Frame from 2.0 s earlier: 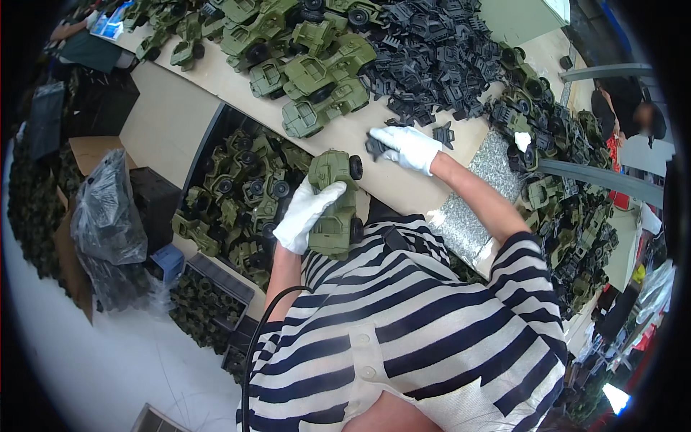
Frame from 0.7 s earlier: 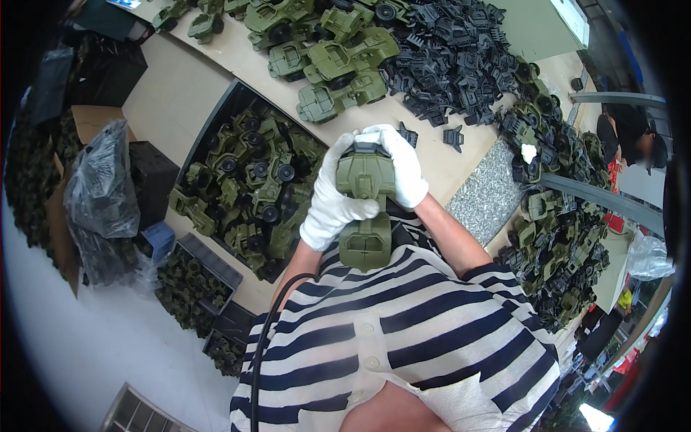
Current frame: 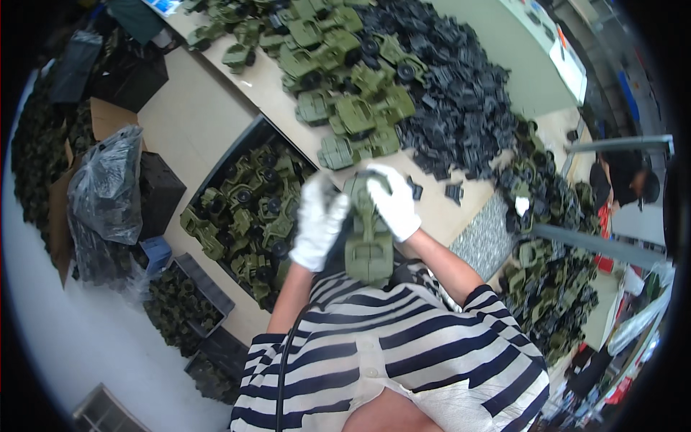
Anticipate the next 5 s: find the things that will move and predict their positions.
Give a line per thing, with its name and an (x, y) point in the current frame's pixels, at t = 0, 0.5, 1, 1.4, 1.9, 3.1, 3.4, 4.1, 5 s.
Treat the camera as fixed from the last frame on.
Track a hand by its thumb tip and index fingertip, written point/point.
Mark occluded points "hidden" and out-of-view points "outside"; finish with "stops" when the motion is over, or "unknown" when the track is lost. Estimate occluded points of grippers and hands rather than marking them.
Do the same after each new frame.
green toy jeep: hidden hidden hidden hidden (304, 200) (345, 238) (357, 252) (356, 256) (364, 251)
black plastic bumper piece: (413, 189) (413, 189) (413, 189) (413, 189) (413, 189) (406, 185) (383, 193) (386, 207) (367, 203)
left hand: (348, 199)/(326, 175) (374, 364)/(418, 369) (361, 418)/(390, 418) (273, 276)/(246, 238) (301, 216)/(286, 187) (348, 225)/(347, 204) (367, 247)/(365, 206) (371, 248)/(371, 210) (372, 241)/(354, 192)
right hand: (370, 183)/(373, 164) (323, 69)/(349, 36) (370, 199)/(377, 175) (387, 198)/(394, 178) (420, 205)/(423, 194) (403, 186)/(415, 180) (386, 195)/(379, 187) (397, 213)/(383, 203) (375, 220)/(366, 194)

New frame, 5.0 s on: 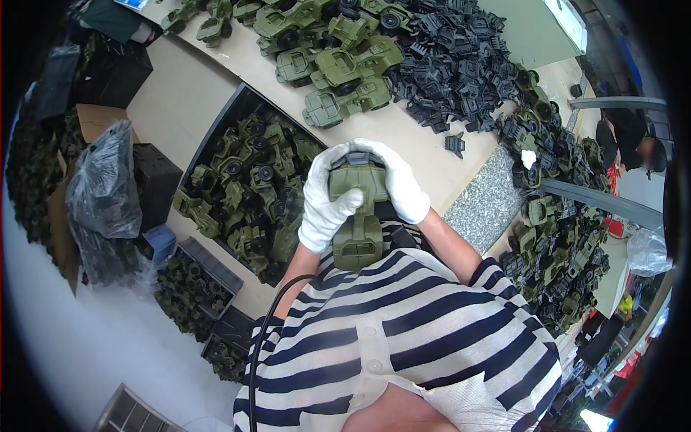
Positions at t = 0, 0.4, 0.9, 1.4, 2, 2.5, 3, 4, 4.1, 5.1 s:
green toy jeep: (358, 211) (348, 214) (273, 30) hidden hidden hidden hidden hidden hidden hidden
green toy jeep: hidden hidden hidden (309, 220) (291, 214) (297, 182) (345, 198) (349, 209) (350, 210) (374, 201)
black plastic bumper piece: (357, 158) (340, 162) hidden hidden hidden hidden hidden hidden hidden hidden
black plastic bumper piece: (456, 144) (456, 144) (456, 144) (456, 144) (456, 144) (456, 144) (456, 144) (424, 158) (420, 152) (380, 143)
left hand: (365, 198)/(343, 148) (332, 174)/(329, 156) (231, 167)/(237, 159) (316, 235)/(298, 193) (272, 211)/(268, 198) (257, 178)/(256, 164) (359, 216)/(351, 155) (363, 197)/(361, 159) (367, 199)/(365, 159) (391, 188)/(345, 143)
right hand: (368, 175)/(357, 149) (343, 178)/(345, 153) (288, 2)/(268, 8) (356, 175)/(352, 169) (334, 190)/(332, 181) (325, 222)/(320, 172) (397, 137)/(393, 152) (426, 173)/(424, 151) (422, 169)/(420, 146) (395, 137)/(367, 143)

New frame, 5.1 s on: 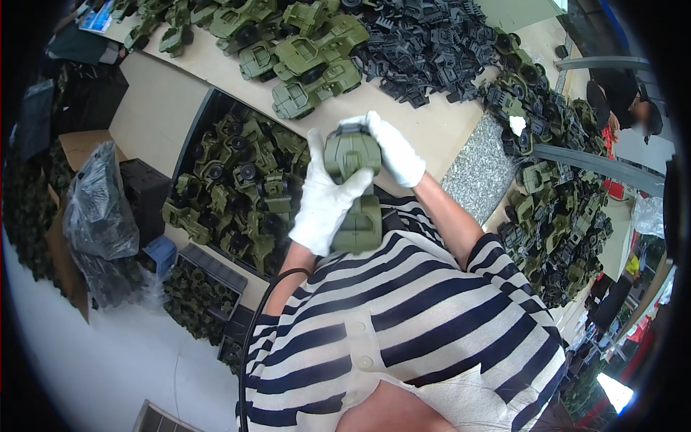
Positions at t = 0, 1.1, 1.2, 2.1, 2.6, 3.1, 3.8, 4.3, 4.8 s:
green toy jeep: (354, 189) (226, 3) hidden hidden hidden hidden hidden hidden hidden
green toy jeep: hidden hidden hidden (303, 157) (321, 160) (327, 176) (336, 185) (349, 193) (349, 193)
black plastic bumper piece: hidden hidden hidden hidden hidden (397, 123) (387, 129) (369, 134) (372, 129)
left hand: (367, 175)/(317, 133) (241, 185)/(237, 178) (236, 200)/(230, 197) (273, 143)/(249, 137) (309, 153)/(328, 136) (331, 172)/(303, 136) (346, 183)/(326, 131) (358, 188)/(357, 143) (350, 180)/(356, 146)
right hand: (367, 119)/(340, 129) outside outside (335, 187)/(322, 149) (380, 143)/(382, 137) (407, 138)/(407, 117) (388, 146)/(384, 123) (382, 141)/(363, 129) (384, 140)/(365, 129)

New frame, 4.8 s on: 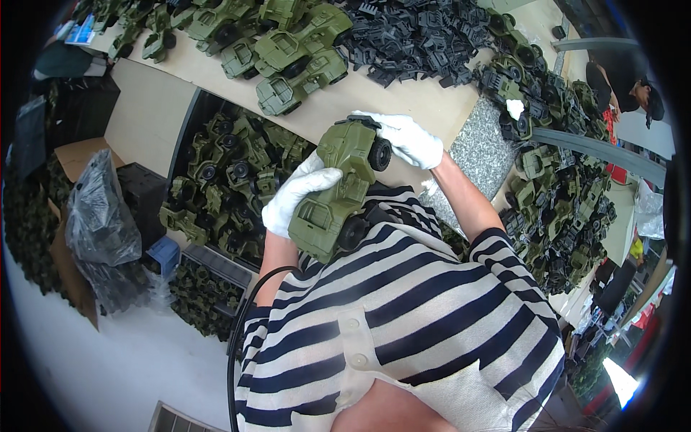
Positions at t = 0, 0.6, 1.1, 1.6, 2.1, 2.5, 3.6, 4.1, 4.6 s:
green toy jeep: (338, 189) (357, 174) (346, 193) (276, 111) hidden hidden hidden hidden hidden
green toy jeep: hidden (183, 225) (183, 225) (183, 225) (183, 225) (193, 220) (330, 199) (303, 187) (319, 177)
black plastic bumper piece: (361, 120) (353, 113) (335, 135) hidden hidden hidden hidden hidden hidden
black plastic bumper piece: hidden hidden hidden hidden hidden hidden hidden (403, 98) (392, 119)
left hand: (337, 177)/(344, 139) (364, 176)/(326, 118) (342, 162)/(318, 128) (219, 145)/(215, 124) (230, 194)/(201, 199) (202, 215)/(188, 212) (342, 227)/(341, 149) (309, 172)/(308, 158) (322, 160)/(317, 141)
right hand: (373, 131)/(354, 120) (375, 109)/(343, 111) (348, 148)/(339, 127) (272, 115)/(265, 100) (287, 35)/(287, 19) (329, 155)/(324, 137) (345, 146)/(350, 156) (415, 117)/(410, 107) (403, 111)/(414, 106)

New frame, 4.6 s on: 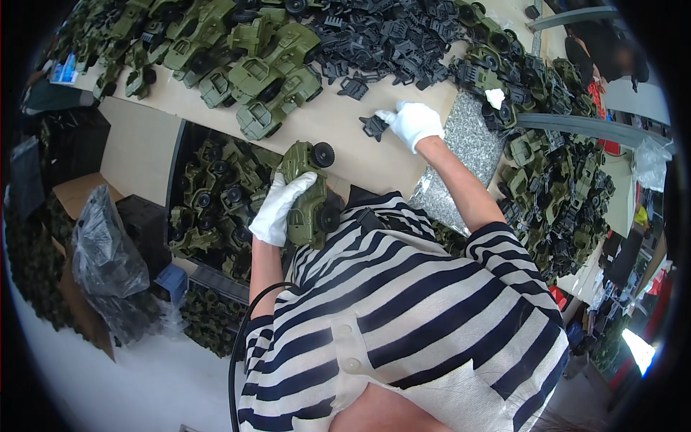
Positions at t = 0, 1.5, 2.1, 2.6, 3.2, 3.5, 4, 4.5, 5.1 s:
green toy jeep: (308, 194) (337, 190) (329, 213) (258, 63) hidden hidden hidden hidden hidden
green toy jeep: hidden hidden hidden hidden (197, 242) (196, 242) (291, 171) (303, 196) (313, 196)
black plastic bumper piece: (374, 126) (328, 129) (312, 158) hidden hidden hidden hidden hidden hidden
black plastic bumper piece: (353, 87) (353, 87) (353, 87) (353, 87) (353, 87) (353, 87) (353, 87) (350, 93) (367, 132)
left hand: (307, 178)/(302, 159) (354, 181)/(298, 142) (314, 178)/(300, 151) (224, 177)/(232, 165) (199, 229)/(200, 246) (204, 230)/(197, 233) (287, 187)/(225, 166) (283, 174)/(286, 156) (314, 182)/(302, 152)
right hand: (383, 117)/(394, 111) (350, 118)/(324, 130) (318, 177)/(314, 145) outside (254, 63)/(254, 54) (304, 140)/(300, 136) (322, 190)/(312, 147) (349, 114)/(352, 97) (368, 140)/(373, 115)

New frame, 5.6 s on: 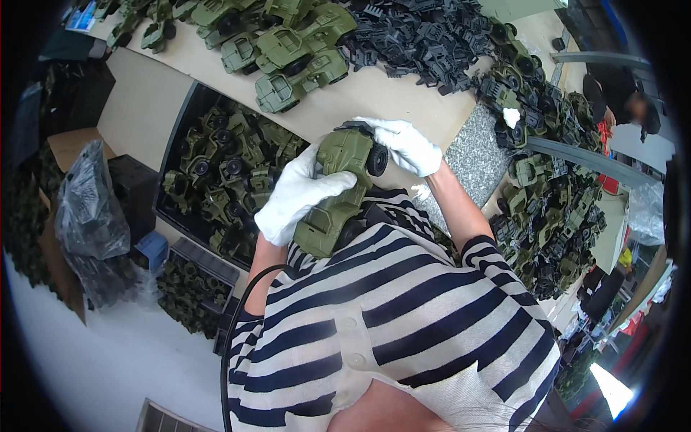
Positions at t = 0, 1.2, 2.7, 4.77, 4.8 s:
green toy jeep: hidden hidden (290, 170) (317, 165) (317, 166)
black plastic bumper piece: (356, 127) (312, 126) hidden hidden hidden
left hand: (352, 180)/(342, 136) (301, 137)/(298, 121) (242, 177)/(252, 165) (325, 150)/(320, 127) (326, 150)/(321, 127)
right hand: (373, 132)/(353, 121) (317, 156)/(326, 118) (325, 149)/(313, 124) (393, 145)/(411, 130) (395, 144)/(414, 131)

